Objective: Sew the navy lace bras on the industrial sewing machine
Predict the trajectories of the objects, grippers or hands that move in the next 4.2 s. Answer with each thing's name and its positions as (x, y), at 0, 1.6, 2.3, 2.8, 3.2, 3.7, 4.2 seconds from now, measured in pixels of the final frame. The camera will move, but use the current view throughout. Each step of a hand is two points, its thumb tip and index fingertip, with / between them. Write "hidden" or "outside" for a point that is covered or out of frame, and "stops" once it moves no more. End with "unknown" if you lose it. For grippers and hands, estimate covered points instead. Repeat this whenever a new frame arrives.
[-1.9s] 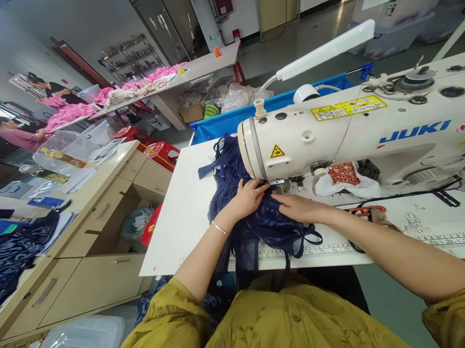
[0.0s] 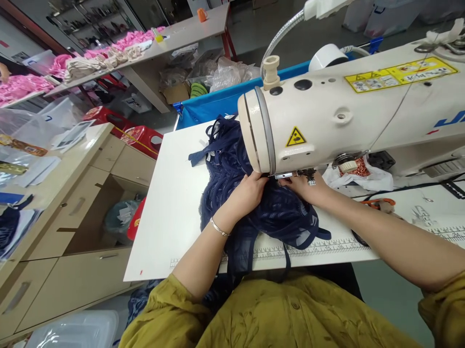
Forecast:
right hand: (279, 177)/(277, 177) (283, 179)/(285, 178) stops

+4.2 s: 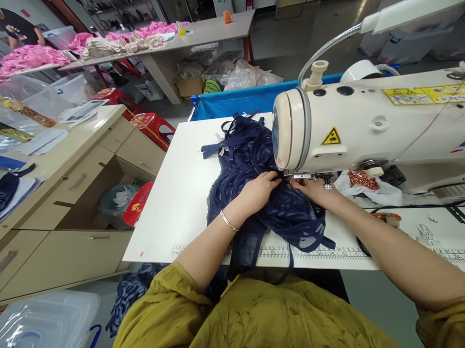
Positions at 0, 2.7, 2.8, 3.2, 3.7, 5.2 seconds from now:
navy lace bra: (279, 209) (260, 206) (261, 206) (266, 209) (268, 210) (257, 211)

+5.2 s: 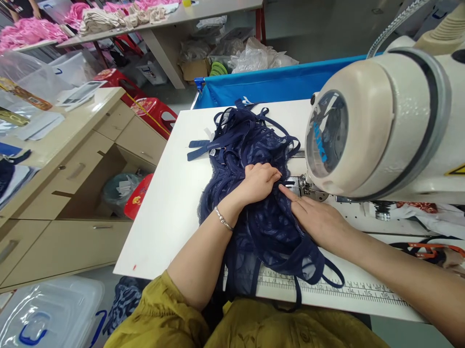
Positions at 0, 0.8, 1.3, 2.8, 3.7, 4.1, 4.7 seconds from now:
navy lace bra: (270, 224) (271, 224) (270, 224) (277, 230) stops
left hand: (277, 173)/(280, 181) (276, 175)/(280, 179) (276, 175)/(280, 179) (308, 199)/(302, 210) (306, 202)/(300, 210) (303, 201)/(301, 211) (305, 203)/(302, 206)
right hand: (303, 212)/(293, 215) (301, 212)/(293, 216) (300, 212)/(294, 216) (305, 203)/(302, 206) (304, 204)/(302, 208) unknown

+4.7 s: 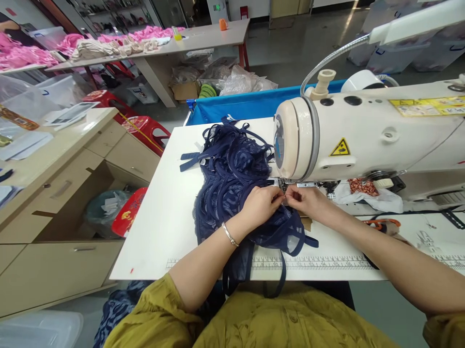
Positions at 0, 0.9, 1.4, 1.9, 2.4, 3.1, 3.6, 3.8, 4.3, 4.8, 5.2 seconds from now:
red thread snips with black loop: (385, 225) (385, 225) (385, 225) (385, 225) (385, 225) (385, 225) (385, 225) (372, 230) (346, 223) (306, 195) (303, 196)
left hand: (283, 197)/(282, 200) (276, 199)/(284, 189) (275, 199)/(283, 189) (275, 197)/(283, 189) (276, 197)/(282, 188) (277, 195)/(284, 186) (278, 196)/(284, 189) stops
right hand: (289, 197)/(291, 202) (290, 191)/(287, 191) (299, 186)/(289, 188) (297, 188)/(292, 194) (294, 189)/(287, 185) (295, 187)/(289, 182) (334, 205)/(328, 201) (372, 233)/(362, 224) (358, 221)/(355, 209) (308, 195)/(305, 196) (309, 193)/(305, 196)

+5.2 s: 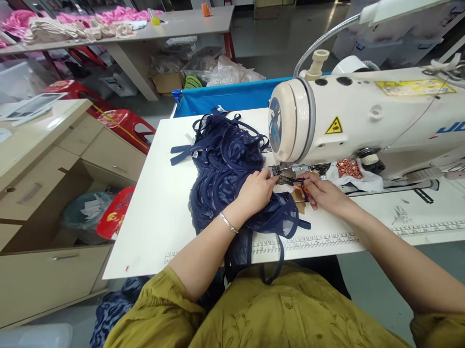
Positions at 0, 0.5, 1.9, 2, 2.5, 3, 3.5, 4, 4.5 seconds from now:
red thread snips with black loop: (296, 182) (291, 180) (302, 181) (310, 179) hidden hidden hidden hidden hidden
right hand: (301, 179)/(298, 182) (294, 186)/(288, 181) (304, 184)/(300, 178) (308, 183)/(307, 177) (292, 176)/(284, 174) (281, 175)/(279, 172) (291, 168)/(290, 169) (286, 176)/(278, 176) unknown

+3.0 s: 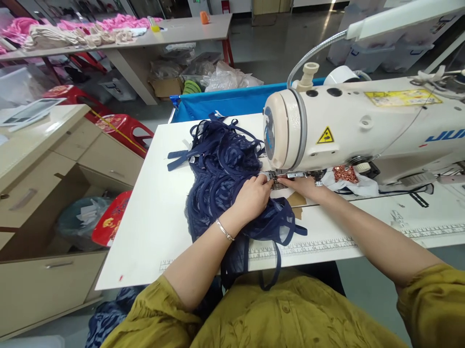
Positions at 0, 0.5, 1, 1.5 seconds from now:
right hand: (278, 180)/(276, 177) (287, 174)/(286, 174) (283, 182)/(275, 181) unknown

